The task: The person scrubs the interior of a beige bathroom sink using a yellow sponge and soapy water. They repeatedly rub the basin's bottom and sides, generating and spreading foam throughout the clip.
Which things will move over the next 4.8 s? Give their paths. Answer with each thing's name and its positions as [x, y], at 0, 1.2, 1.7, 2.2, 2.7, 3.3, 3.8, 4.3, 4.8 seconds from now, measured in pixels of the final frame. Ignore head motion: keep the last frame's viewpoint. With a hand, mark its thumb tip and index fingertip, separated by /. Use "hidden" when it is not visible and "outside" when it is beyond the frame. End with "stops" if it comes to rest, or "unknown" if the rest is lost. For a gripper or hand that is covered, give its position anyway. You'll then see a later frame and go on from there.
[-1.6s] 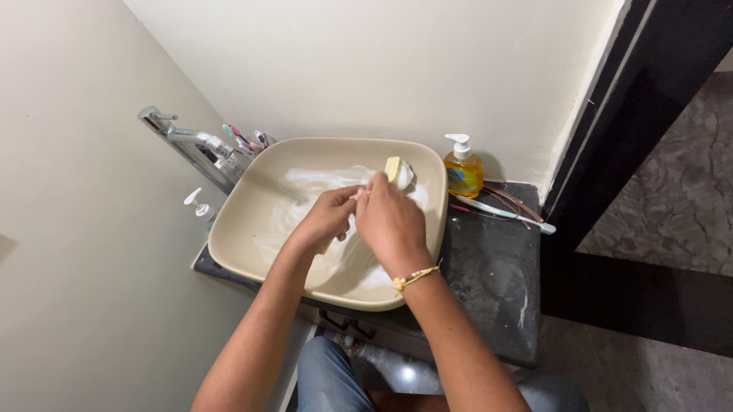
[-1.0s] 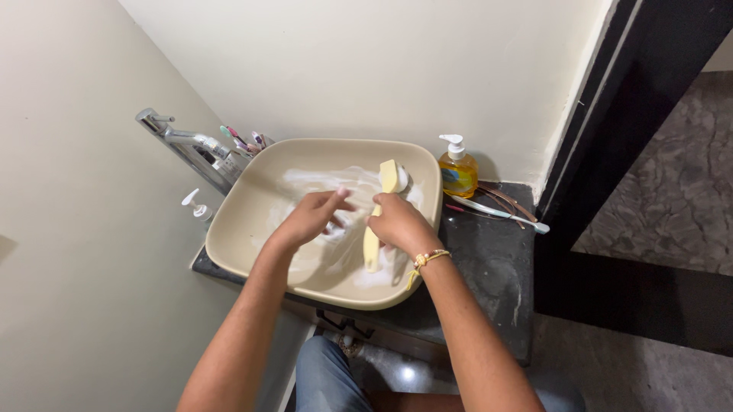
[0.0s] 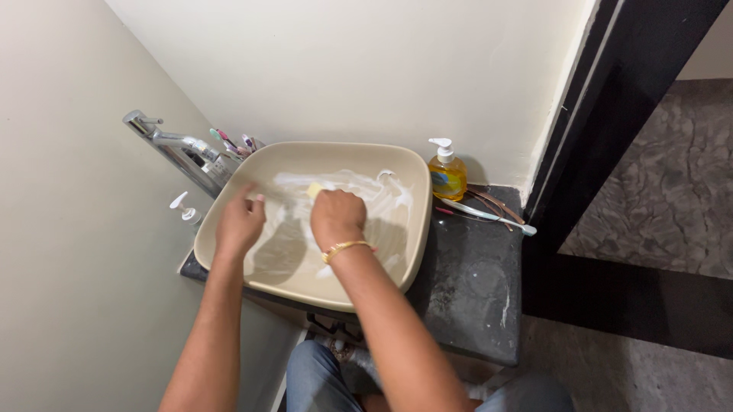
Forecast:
yellow long-handled scrub brush: [315, 192] [288, 173] [277, 187] [299, 177] [351, 183] [342, 178] [363, 192] [350, 237] [370, 193]
left hand: [261, 198]/[253, 186] [237, 193]/[206, 173] [239, 193]/[208, 173] [243, 196]/[214, 175] [273, 203]/[272, 202] [287, 213]/[287, 208] stops
right hand: [327, 208]/[326, 214] [296, 195]/[295, 199] [295, 201]/[294, 206] [307, 199]/[305, 203] [358, 200]/[357, 206] [360, 194]/[361, 201] [373, 215]/[373, 219] [374, 239]/[377, 240] [387, 201]/[387, 206]

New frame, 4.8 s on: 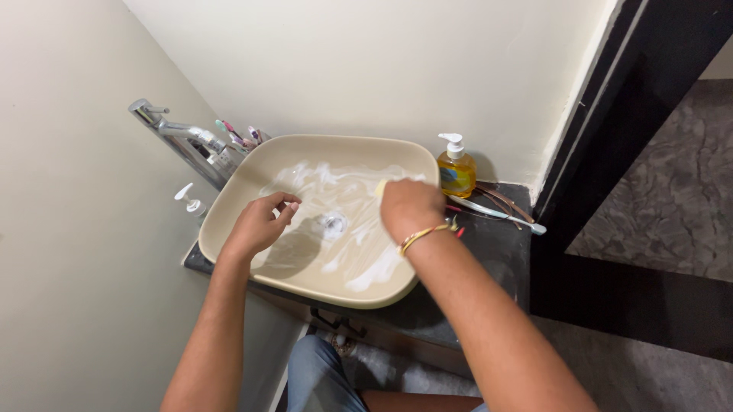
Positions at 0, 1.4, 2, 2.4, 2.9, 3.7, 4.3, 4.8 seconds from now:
yellow long-handled scrub brush: [383, 189] [373, 186] [374, 173] [383, 233] [303, 197] [317, 219] [263, 214] [258, 230]
left hand: [296, 206]/[296, 202] [282, 192]/[279, 191] [284, 197]/[258, 162] [289, 200]/[267, 163] [306, 200]/[322, 206] [305, 231]/[311, 217] [228, 233]/[239, 218] [217, 246]/[231, 235]
right hand: [399, 197]/[399, 203] [390, 193]/[389, 198] [389, 184]/[388, 191] [410, 239]/[411, 246] [309, 222]/[313, 212] [335, 198]/[338, 204] stops

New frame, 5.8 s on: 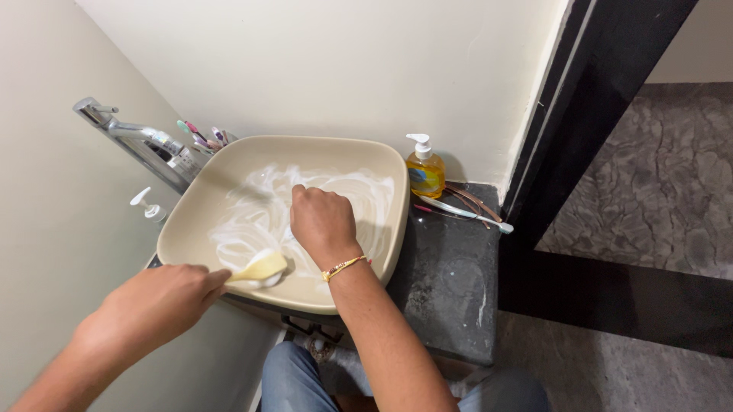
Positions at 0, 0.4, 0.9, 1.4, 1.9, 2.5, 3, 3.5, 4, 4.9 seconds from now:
yellow long-handled scrub brush: [252, 272] [262, 261] [244, 245] [222, 210] [270, 192] [291, 190] [265, 189] [261, 188] [306, 180] [315, 272]
left hand: [218, 287]/[200, 295] [211, 275]/[219, 275] [200, 262]/[211, 253] [206, 229]/[205, 225] [252, 210]/[253, 212] [262, 212]/[266, 206] [248, 207]/[249, 208] [240, 213]/[243, 208] [284, 202]/[287, 199] [287, 283]/[307, 266]
right hand: [303, 205]/[306, 208] [298, 193]/[301, 196] [296, 192]/[296, 189] [296, 191]/[296, 186] [297, 190]/[297, 185] [333, 202]/[330, 202] [335, 203]/[332, 205] [323, 176]/[326, 177] [317, 175]/[319, 170] [313, 174]/[314, 172]

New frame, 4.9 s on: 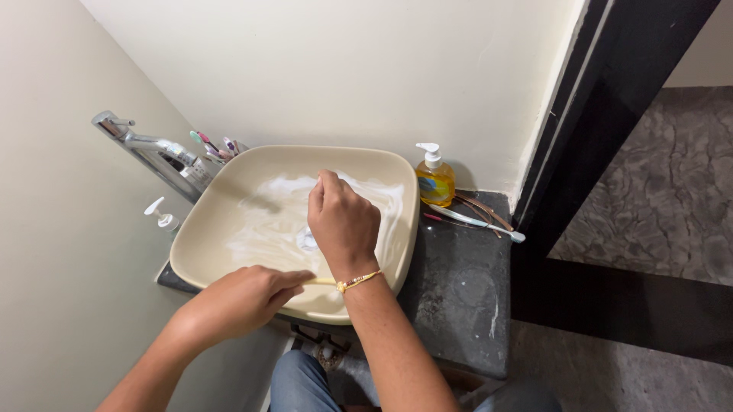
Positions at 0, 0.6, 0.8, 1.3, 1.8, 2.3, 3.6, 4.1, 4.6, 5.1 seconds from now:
yellow long-handled scrub brush: [323, 280] [324, 274] [378, 210] [305, 275] [230, 268] [233, 259] [268, 231] [264, 225] [278, 212] [279, 210]
left hand: [295, 291]/[315, 274] [301, 290]/[316, 275] [328, 254]/[325, 258] [267, 288]/[285, 270] [188, 285]/[203, 270] [180, 275]/[204, 257] [237, 258]/[246, 240] [238, 241]/[245, 235] [247, 225]/[257, 218] [251, 225]/[261, 215]
right hand: [322, 182]/[323, 180] [320, 185]/[322, 181] [319, 187]/[322, 183] [321, 185]/[323, 182] [320, 186]/[322, 183] [321, 185]/[324, 184] [320, 193]/[325, 194] [321, 195]/[326, 194] [320, 195]/[325, 195] [322, 196]/[326, 201]

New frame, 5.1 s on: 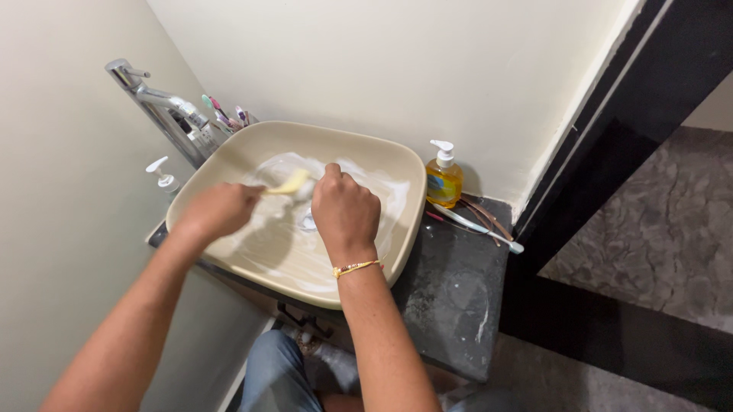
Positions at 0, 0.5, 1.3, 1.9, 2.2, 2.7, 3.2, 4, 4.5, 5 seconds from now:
yellow long-handled scrub brush: [284, 188] [281, 185] [374, 181] [351, 190] [338, 196] [327, 272] [304, 271] [271, 270] [295, 258] [294, 260]
left hand: [255, 198]/[266, 189] [251, 196]/[260, 192] [323, 206]/[319, 208] [350, 217]/[351, 216] [325, 211]/[335, 208] [300, 280]/[320, 268] [329, 247]/[333, 245] [228, 266]/[238, 259] [249, 254]/[262, 245] [244, 258]/[259, 248]
right hand: [331, 178]/[334, 184] [332, 178]/[336, 182] [334, 174]/[336, 176] [376, 149]/[375, 156] [364, 161]/[363, 164] [333, 174]/[335, 176] [338, 179]/[341, 178] [336, 183]/[339, 186] stops

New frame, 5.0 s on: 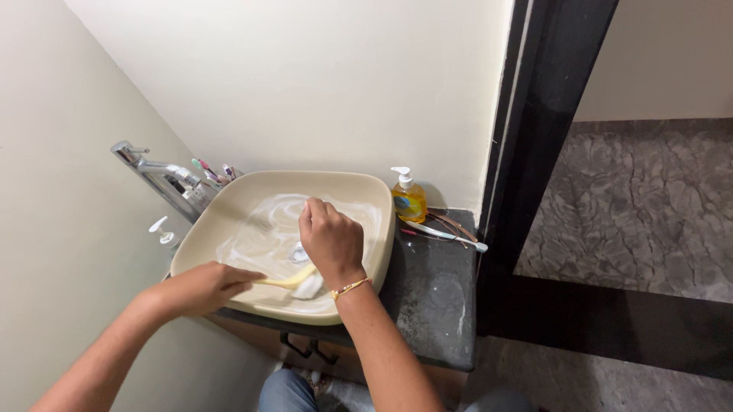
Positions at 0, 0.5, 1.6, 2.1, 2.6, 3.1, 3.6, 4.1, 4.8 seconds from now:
yellow long-handled scrub brush: [285, 283] [260, 217] [250, 219] [252, 207] [280, 214] [280, 215] [297, 232] [304, 213] [324, 226]
left hand: [239, 286]/[253, 277] [240, 240]/[247, 228] [229, 240]/[241, 228] [235, 234]/[243, 217] [266, 235]/[268, 232] [276, 235]/[284, 224] [276, 207]/[310, 225] [276, 221]/[271, 225] [281, 225]/[274, 227]
right hand: [307, 207]/[311, 210] [307, 209]/[312, 215] [308, 212]/[313, 217] [309, 211]/[314, 218] [311, 215]/[317, 223] [307, 220]/[314, 227] [279, 232]/[288, 229] [322, 229]/[322, 234] [349, 233]/[350, 235]

